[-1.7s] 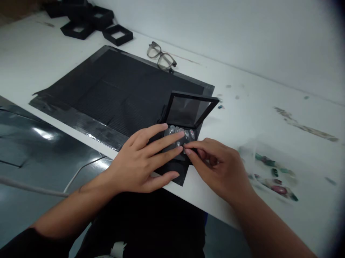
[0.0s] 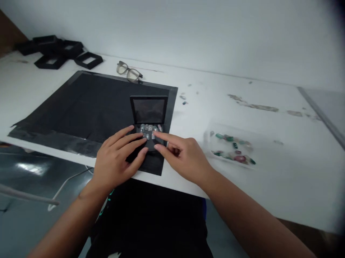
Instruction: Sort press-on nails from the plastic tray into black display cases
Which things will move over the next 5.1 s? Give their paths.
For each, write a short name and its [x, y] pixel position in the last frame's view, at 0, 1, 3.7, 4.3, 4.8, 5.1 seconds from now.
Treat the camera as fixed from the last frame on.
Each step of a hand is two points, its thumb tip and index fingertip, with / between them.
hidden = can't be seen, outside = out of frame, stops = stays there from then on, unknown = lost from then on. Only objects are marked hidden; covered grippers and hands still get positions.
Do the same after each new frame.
pale glittery press-on nail: hidden hidden [255, 142] [276, 141] [259, 198] [206, 191]
left hand: [145, 151]/[147, 139] [262, 175]/[241, 157] [265, 135]/[270, 124] [277, 141]/[303, 124] [256, 207]/[227, 188] [207, 207]/[181, 189]
right hand: [157, 146]/[151, 135] [322, 109]/[311, 125] [283, 154]/[271, 135] [268, 144]/[255, 132] unknown

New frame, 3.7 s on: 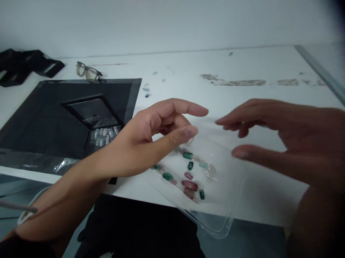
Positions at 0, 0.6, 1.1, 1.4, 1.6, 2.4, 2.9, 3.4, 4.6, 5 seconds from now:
pale glittery press-on nail: [190, 139] [188, 142] [147, 228] [96, 219] [81, 210] [116, 145] [113, 145] stops
mint green press-on nail: hidden hidden hidden hidden hidden hidden hidden hidden [186, 104] [193, 86]
left hand: [194, 130]/[206, 112] [189, 140]/[213, 112] [157, 235]/[114, 216] [102, 237]/[75, 218] [87, 219]/[65, 206] [78, 158]/[79, 157] [84, 158]/[88, 155] [81, 175]/[82, 171] [168, 152]/[175, 142] [166, 150]/[173, 142]
right hand: [228, 149]/[220, 124] [222, 136]/[214, 120] unknown

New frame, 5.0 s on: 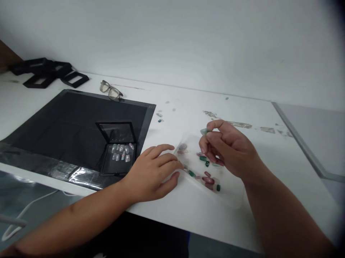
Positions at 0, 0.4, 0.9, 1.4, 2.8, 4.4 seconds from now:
mint green press-on nail: [204, 131] [199, 138] hidden hidden hidden hidden
press-on nail with neon green accent: hidden hidden hidden hidden [193, 185] [144, 219]
left hand: [177, 174]/[183, 168] [178, 177]/[183, 170] [180, 178]/[188, 170] [184, 181]/[189, 170] [189, 182]/[193, 180] [150, 235]/[142, 229]
right hand: [205, 132]/[206, 133] [200, 141]/[201, 141] [187, 165]/[187, 162] [189, 160]/[195, 162] [186, 178]/[188, 182] [163, 212]/[154, 186]

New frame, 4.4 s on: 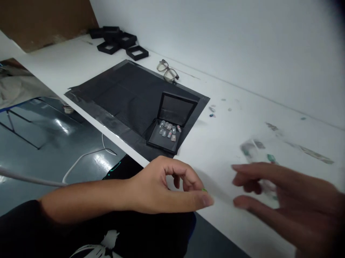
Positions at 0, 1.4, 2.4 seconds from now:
press-on nail with neon green accent: [206, 193] [176, 139] [175, 136]
left hand: [214, 210]/[202, 201] [157, 121]/[159, 111] [164, 112]/[165, 90]
right hand: [224, 197]/[222, 168] [180, 142]/[179, 139] [183, 141]/[181, 132]

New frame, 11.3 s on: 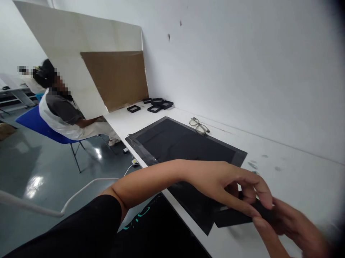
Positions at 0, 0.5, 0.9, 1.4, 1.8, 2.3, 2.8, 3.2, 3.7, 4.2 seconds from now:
empty black hinged display case: [245, 214] [246, 199] [270, 210] [266, 203] [263, 212] [254, 217] [257, 201] [239, 185] [230, 171] [218, 172]
left hand: [266, 233]/[267, 208] [246, 207]/[267, 196] [252, 236]/[280, 205] [261, 213]/[276, 201] [254, 255]/[280, 214] outside/[292, 211] [242, 223]/[269, 166] [238, 186]/[257, 154] [232, 148]/[233, 141] [230, 159]/[227, 144]

